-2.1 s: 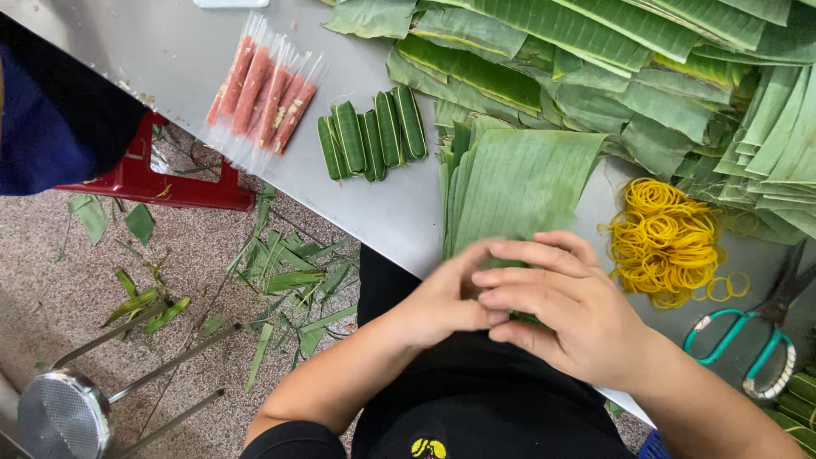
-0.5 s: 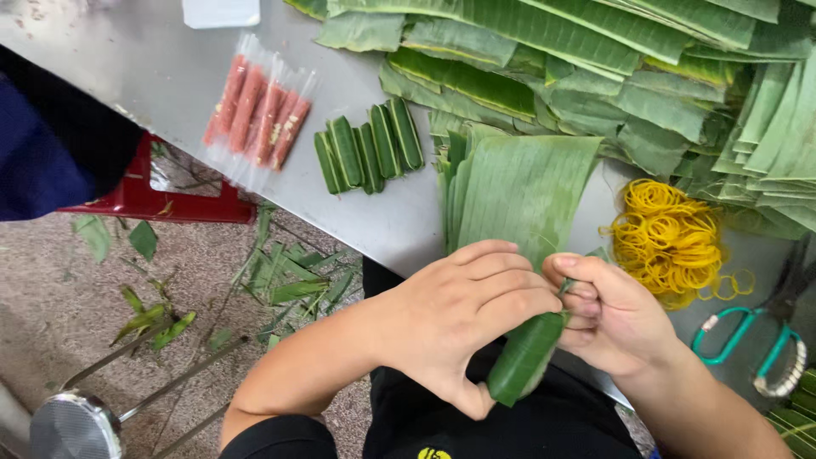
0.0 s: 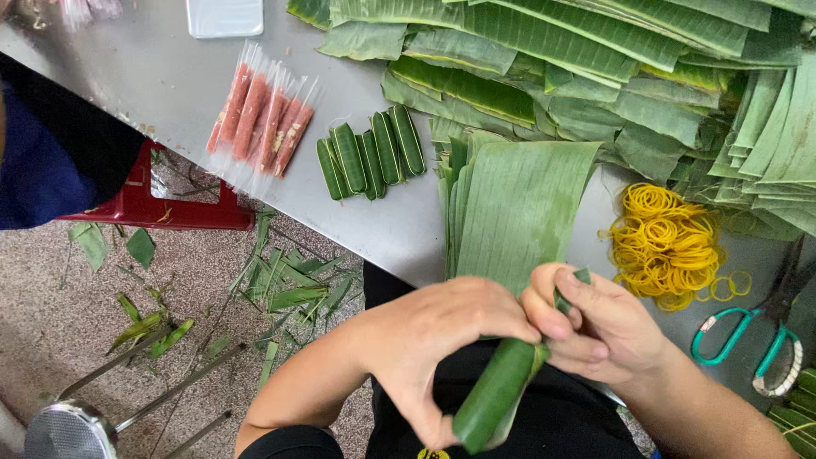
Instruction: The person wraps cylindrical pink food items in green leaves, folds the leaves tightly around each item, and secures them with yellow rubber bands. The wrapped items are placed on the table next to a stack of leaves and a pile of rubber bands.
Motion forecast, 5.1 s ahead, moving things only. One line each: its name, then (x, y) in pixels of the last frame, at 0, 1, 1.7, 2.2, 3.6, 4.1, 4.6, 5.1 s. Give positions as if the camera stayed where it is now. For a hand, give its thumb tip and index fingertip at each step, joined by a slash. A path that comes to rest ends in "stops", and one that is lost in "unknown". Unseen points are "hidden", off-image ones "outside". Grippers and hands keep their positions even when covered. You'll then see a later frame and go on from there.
leaf-wrapped roll: (495, 395) (482, 299) (450, 287) (406, 287) (400, 292) (441, 312) (502, 334) (523, 328)
teal-handled scissors: (762, 324) (762, 324) (759, 351) (652, 354) hidden (704, 360) stops
left hand: (466, 432)/(517, 337) (471, 354)/(485, 239) (429, 339)/(467, 225) (377, 338)/(430, 231) (401, 328)/(391, 252) (440, 361)/(436, 257) (486, 389)/(504, 278) (498, 381)/(517, 272)
right hand: (574, 270)/(571, 316) (708, 307)/(727, 300) (736, 353)/(768, 349) (627, 370)/(638, 345) unknown

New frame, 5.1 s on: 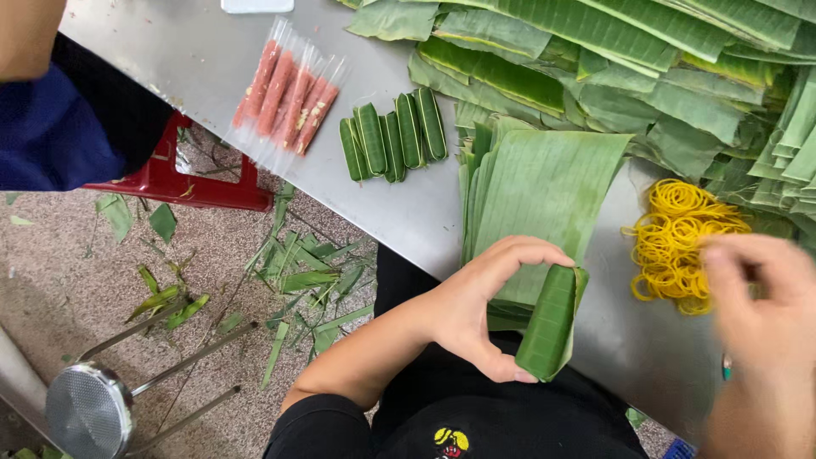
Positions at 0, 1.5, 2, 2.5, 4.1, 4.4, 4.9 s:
leaf-wrapped roll: (552, 321) (524, 271) (533, 305) (543, 297) (405, 129) stops
yellow rubber band: hidden hidden (563, 265) (552, 335) hidden hidden hidden
large banana leaf: hidden hidden hidden hidden (754, 51) (620, 69) (644, 87)
torn banana leaf strips: hidden hidden hidden hidden hidden (426, 126) (344, 130)
left hand: (522, 373)/(551, 264) (515, 326)/(542, 231) (536, 331)/(503, 268) (537, 354)/(537, 234) (541, 245)/(545, 174) (429, 119)/(458, 90) (357, 144)/(364, 108)
right hand: (710, 260)/(709, 252) (527, 334)/(527, 322) (553, 283)/(549, 221) (542, 333)/(522, 268) (795, 35)/(776, 15) (614, 153)/(591, 135) (589, 178)/(573, 191)

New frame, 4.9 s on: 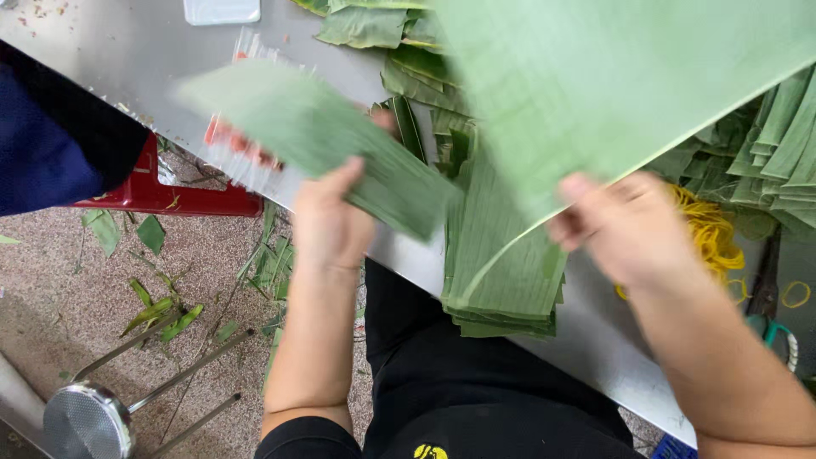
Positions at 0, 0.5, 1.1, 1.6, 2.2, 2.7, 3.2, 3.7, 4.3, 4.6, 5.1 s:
large banana leaf: (625, 89) (502, 142) (567, 160) (724, 74) (478, 146) (698, 155) (797, 365) (774, 185) (381, 128) (177, 261) (420, 220)
torn banana leaf strips: (325, 140) (329, 157) (334, 176) (284, 148) (281, 140) (277, 133) (290, 76) (305, 16) (317, 37) stops
left hand: (339, 154)/(346, 117) (403, 170)/(405, 150) (285, 140)/(298, 130) (301, 174)/(297, 157) (416, 198)/(415, 170) (217, 125)/(232, 93) unknown
right hand: (573, 181)/(559, 195) (549, 210)/(535, 224) (665, 299)/(637, 297) (649, 352)/(612, 318) (498, 300)/(493, 276) (686, 251)/(671, 293) (780, 407)/(767, 431) (716, 341)/(692, 382) (492, 295)/(477, 294) (751, 229)/(747, 254) (461, 355)/(440, 290)

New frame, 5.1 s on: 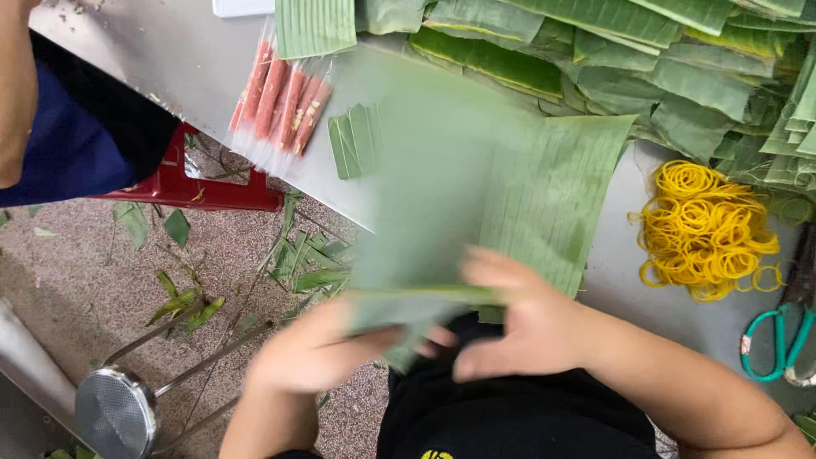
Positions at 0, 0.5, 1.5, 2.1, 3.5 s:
large banana leaf: (421, 210) (491, 331) (538, 196) (536, 196) (530, 201)
pink sausage in plastic sleeve: (312, 116) (312, 116) (311, 98) (503, 250) hidden
left hand: (386, 331)/(421, 314) (511, 262)/(515, 274) (316, 112)/(303, 100) (476, 249)/(484, 234) (513, 266)/(520, 240)
right hand: (463, 349)/(442, 282) (532, 331)/(504, 315) (525, 261)/(500, 235) (529, 279)/(515, 237) (540, 267)/(546, 241)

